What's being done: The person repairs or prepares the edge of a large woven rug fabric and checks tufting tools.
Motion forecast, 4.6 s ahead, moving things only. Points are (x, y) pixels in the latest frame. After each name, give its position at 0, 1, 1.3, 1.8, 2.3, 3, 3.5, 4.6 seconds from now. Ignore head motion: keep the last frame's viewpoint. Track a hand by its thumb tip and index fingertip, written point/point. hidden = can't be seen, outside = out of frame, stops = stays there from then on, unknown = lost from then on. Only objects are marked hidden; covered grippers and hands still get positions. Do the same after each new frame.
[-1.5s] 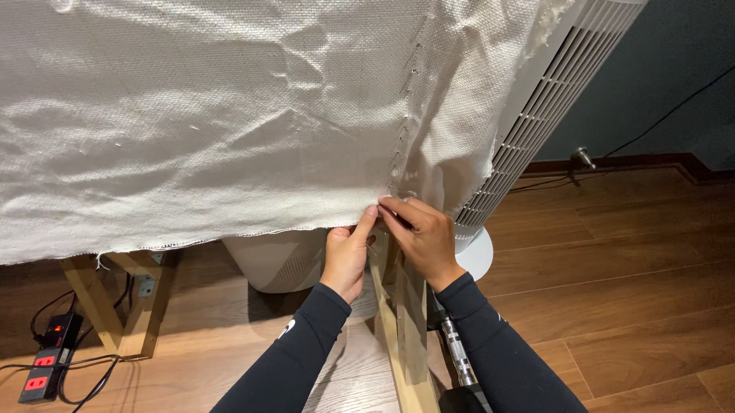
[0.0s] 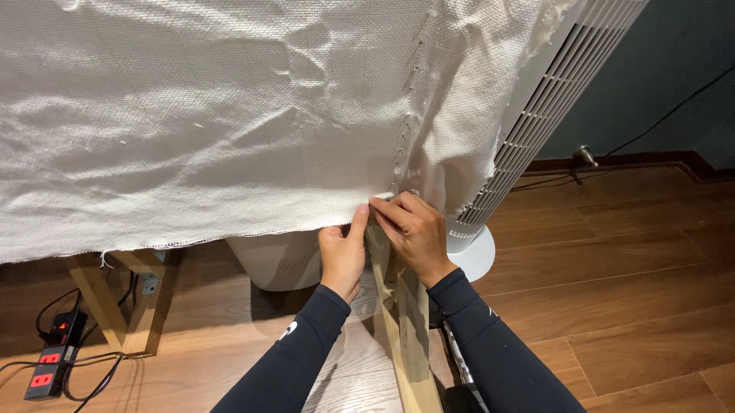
left hand: (362, 209)/(370, 222) (365, 211)/(370, 218) (362, 211)/(368, 216) (366, 210)/(370, 206) (366, 207)/(369, 206) (364, 204)/(369, 211) (351, 209)/(358, 221) (348, 210)/(353, 207)
right hand: (376, 213)/(373, 199) (377, 213)/(375, 199) (377, 212)/(377, 202) (378, 213)/(376, 199) (378, 211)/(378, 199) (376, 208)/(374, 196) (365, 217)/(362, 202) (360, 213)/(360, 198)

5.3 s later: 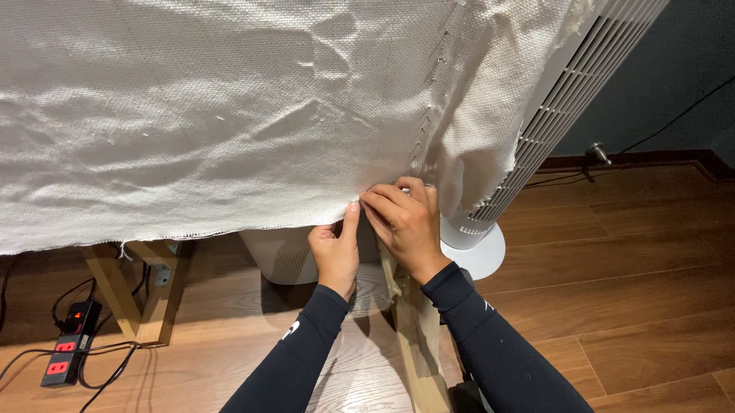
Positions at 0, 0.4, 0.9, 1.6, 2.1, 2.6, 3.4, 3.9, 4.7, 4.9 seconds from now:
left hand: (354, 207)/(357, 200) (351, 207)/(355, 203) (349, 204)/(355, 208) (337, 210)/(343, 212) (338, 213)/(341, 208) (335, 214)/(341, 216) (331, 210)/(341, 218) (332, 215)/(341, 223) (322, 212)/(325, 211) (320, 209)/(326, 209)
right hand: (366, 208)/(366, 195) (366, 208)/(365, 197) (362, 209)/(362, 197) (349, 214)/(347, 201) (352, 217)/(347, 205) (348, 212)/(346, 202) (343, 212)/(343, 202) (343, 212)/(341, 203) (341, 211)/(342, 200) (336, 209)/(340, 198)

